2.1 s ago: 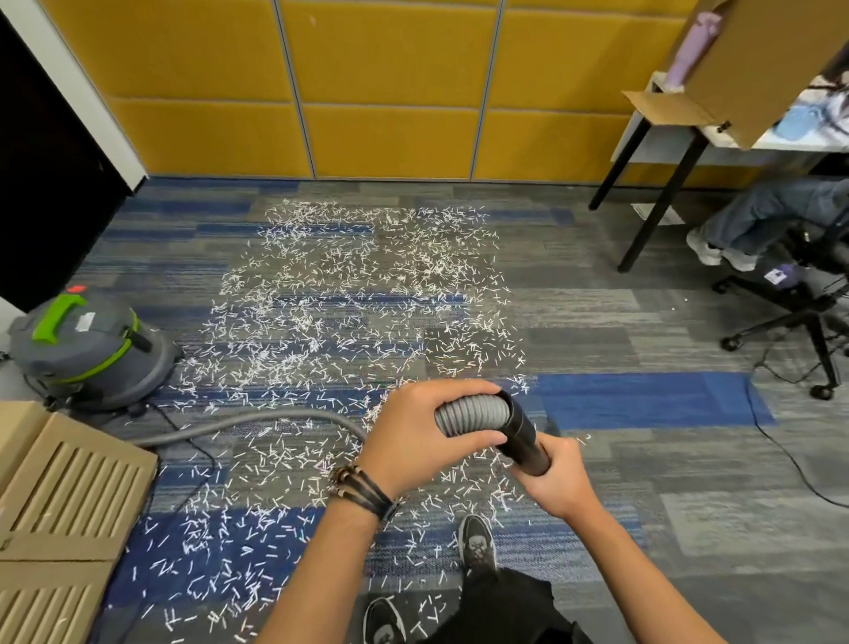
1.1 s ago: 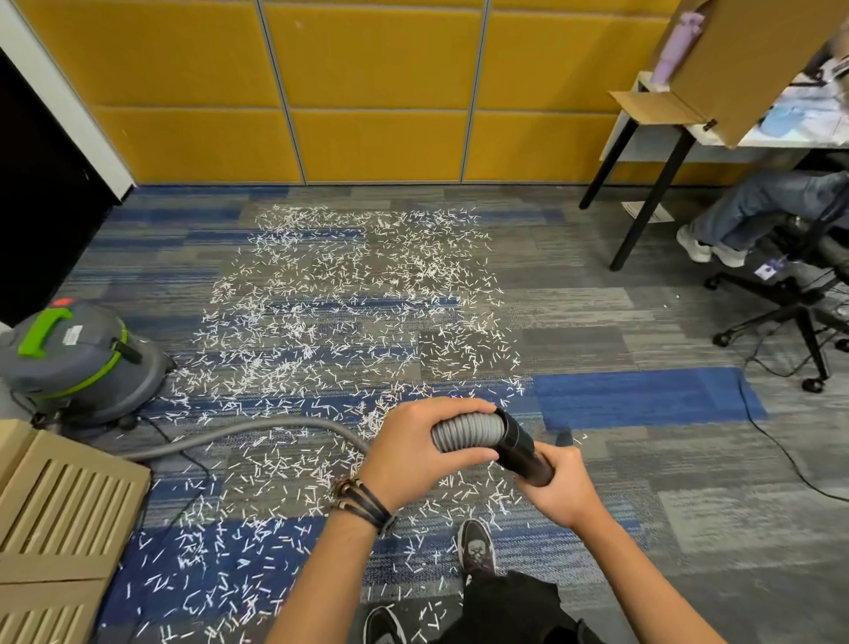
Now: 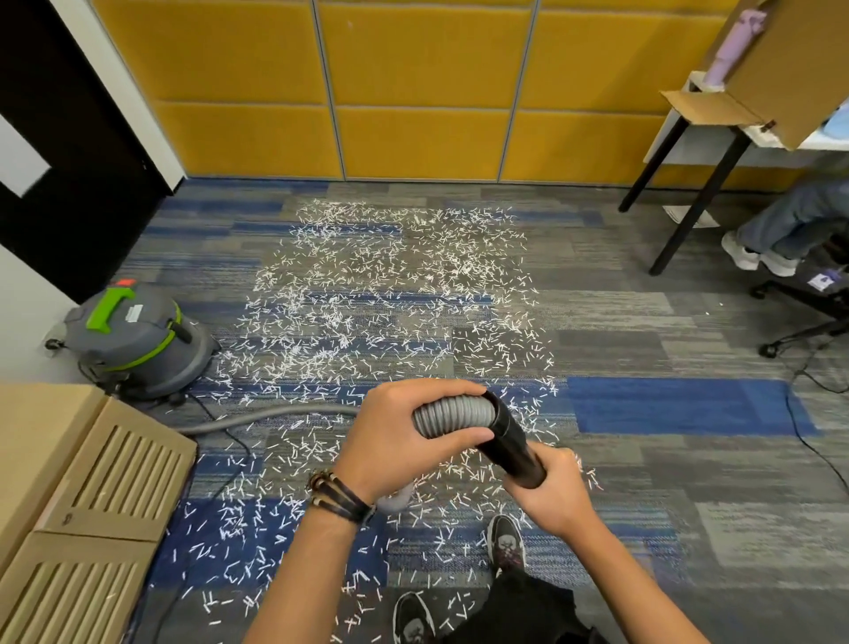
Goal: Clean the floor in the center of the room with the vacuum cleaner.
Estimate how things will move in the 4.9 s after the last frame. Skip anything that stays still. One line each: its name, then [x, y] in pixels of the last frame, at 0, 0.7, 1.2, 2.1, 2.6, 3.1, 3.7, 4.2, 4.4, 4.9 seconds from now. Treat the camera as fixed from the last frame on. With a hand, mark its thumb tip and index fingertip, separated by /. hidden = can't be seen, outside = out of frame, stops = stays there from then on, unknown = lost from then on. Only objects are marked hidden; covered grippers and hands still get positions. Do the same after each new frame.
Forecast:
black vacuum wand with gray ribbed hose: [509, 445] [496, 486] [533, 501] [612, 576] [639, 601] outside outside outside outside outside
left hand: [489, 434]/[485, 387] [465, 482]/[463, 434] [509, 502]/[506, 451] [616, 598]/[589, 519] [650, 631]/[621, 545] outside/[574, 630] outside outside outside outside
right hand: [505, 480]/[512, 482] [496, 517]/[501, 517] [531, 529]/[537, 530] [586, 600]/[596, 606] [608, 623]/[623, 627] outside outside outside outside outside

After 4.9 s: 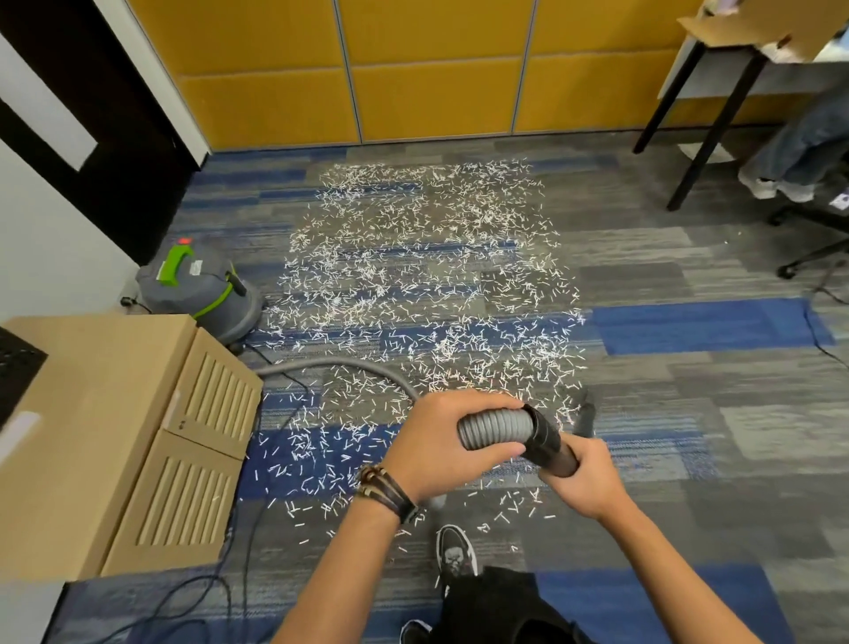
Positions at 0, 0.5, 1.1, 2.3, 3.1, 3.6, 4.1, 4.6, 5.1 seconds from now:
black vacuum wand with gray ribbed hose: [548, 445] [548, 388] [533, 409] [294, 544] [320, 539] [301, 570] [232, 591] [225, 634] outside
left hand: [515, 445]/[519, 399] [525, 371]/[518, 328] [501, 393]/[501, 350] [203, 563]/[230, 494] [245, 546]/[252, 490] [205, 597]/[232, 524] [111, 630]/[143, 545] outside/[147, 582] outside/[126, 611]
right hand: [547, 473]/[557, 472] [539, 424]/[541, 417] [530, 449]/[537, 441] [335, 572]/[330, 577] [357, 567]/[352, 570] [345, 593]/[339, 591] [287, 603]/[281, 616] [285, 643]/outside outside

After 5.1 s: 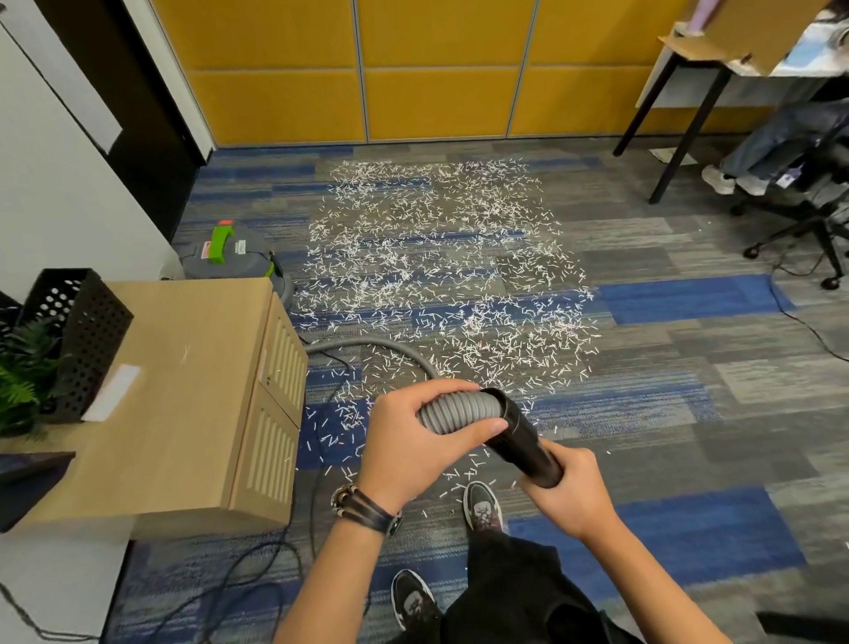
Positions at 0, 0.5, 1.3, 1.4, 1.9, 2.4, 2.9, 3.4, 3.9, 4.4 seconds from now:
black vacuum wand with gray ribbed hose: [521, 442] [550, 439] [631, 307] [640, 291] [598, 334] [560, 337] [581, 335] [587, 329] [602, 331] [586, 298]
left hand: [500, 424]/[478, 390] [543, 423]/[521, 390] [619, 278]/[603, 231] [622, 253]/[606, 206] [569, 302]/[560, 258] [531, 316]/[526, 274] [549, 301]/[542, 261] [564, 289]/[556, 249] [578, 293]/[567, 253] [566, 253]/[542, 217]
right hand: [525, 484]/[528, 478] [551, 478]/[556, 473] [618, 375]/[628, 366] [625, 361]/[629, 354] [581, 397]/[588, 391] [553, 388]/[565, 386] [570, 396]/[585, 394] [574, 399]/[589, 396] [596, 400]/[608, 395] [561, 352]/[591, 359]

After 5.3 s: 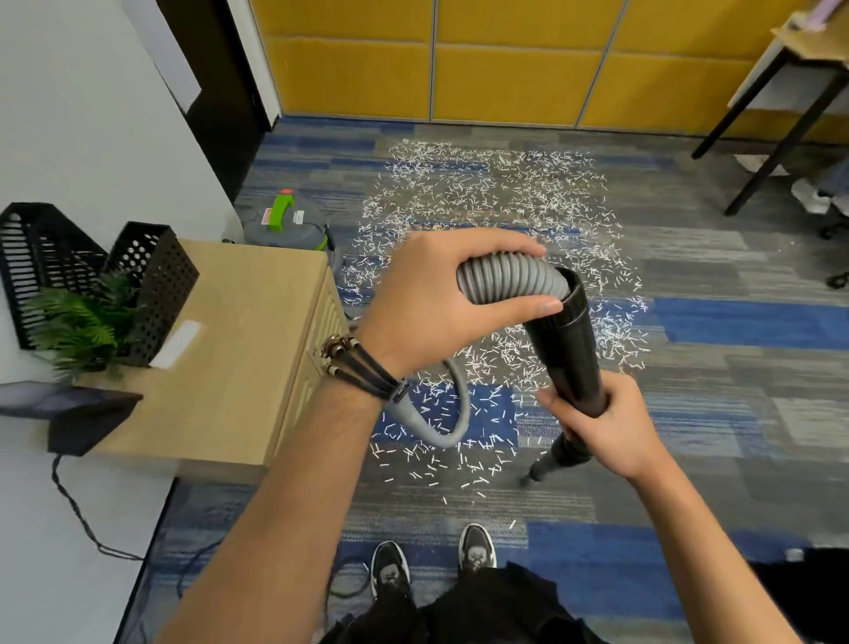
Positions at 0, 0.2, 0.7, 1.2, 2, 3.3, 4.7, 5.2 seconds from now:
black vacuum wand with gray ribbed hose: [568, 348] [503, 359] [449, 337] [424, 332] [508, 347] [451, 343] [534, 253] [568, 248]
left hand: [547, 297]/[530, 251] [470, 309]/[459, 261] [394, 270]/[387, 226] [379, 270]/[371, 231] [476, 285]/[464, 249] [451, 289]/[444, 233] [574, 196]/[559, 175] [616, 194]/[599, 174]
right hand: [530, 392]/[567, 413] [478, 406]/[514, 424] [435, 395]/[470, 419] [413, 388]/[449, 406] [484, 404]/[522, 435] [409, 377]/[417, 392] [489, 297]/[492, 309] [515, 288]/[520, 294]

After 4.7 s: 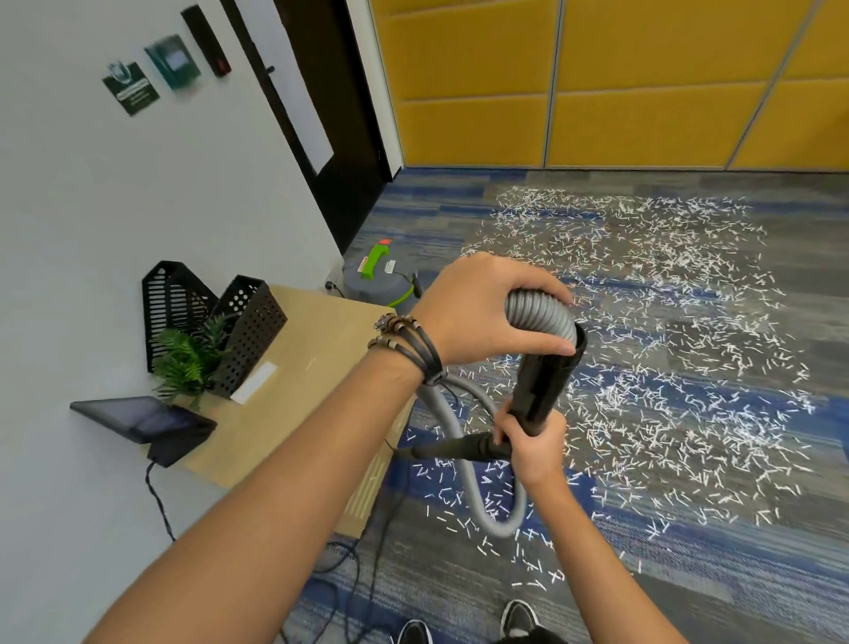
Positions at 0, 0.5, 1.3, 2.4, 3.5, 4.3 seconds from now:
black vacuum wand with gray ribbed hose: [543, 382] [594, 380] [575, 347] [541, 313] [572, 331] [562, 332]
left hand: [572, 338]/[565, 302] [640, 337]/[629, 302] [617, 308]/[614, 284] [543, 256]/[552, 229] [589, 270]/[591, 238] [575, 283]/[580, 254]
right hand: [498, 416]/[502, 429] [536, 408]/[541, 416] [524, 373]/[533, 380] [504, 347]/[509, 355] [520, 370]/[524, 387] [521, 348]/[527, 368]

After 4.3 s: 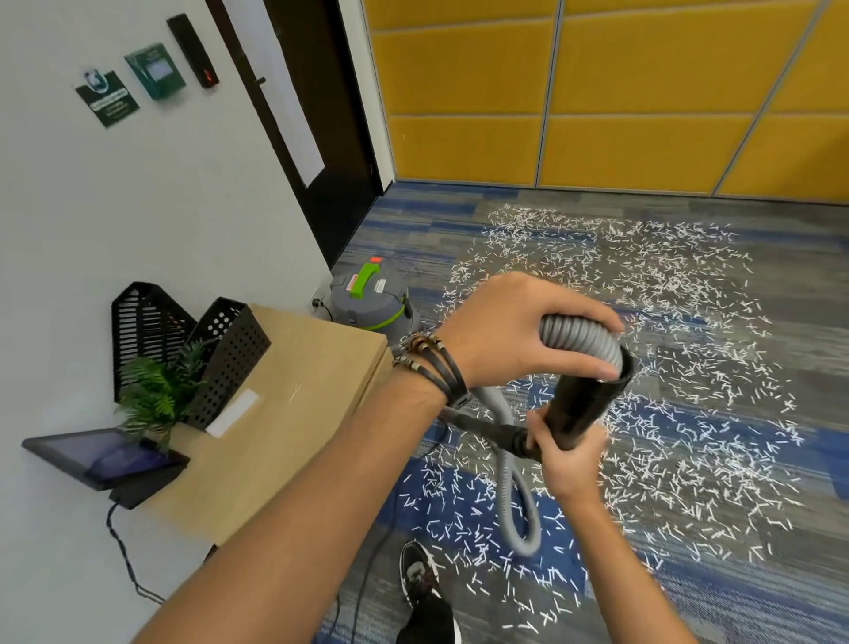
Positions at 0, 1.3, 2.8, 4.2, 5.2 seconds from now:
black vacuum wand with gray ribbed hose: [581, 402] [574, 465] [601, 492] outside [473, 642]
left hand: [605, 362]/[607, 324] [608, 426]/[612, 384] [642, 446]/[638, 399] outside/[498, 585] outside/[468, 566]
right hand: [531, 409]/[536, 429] [514, 484]/[521, 497] [533, 518]/[545, 537] [436, 632]/outside outside

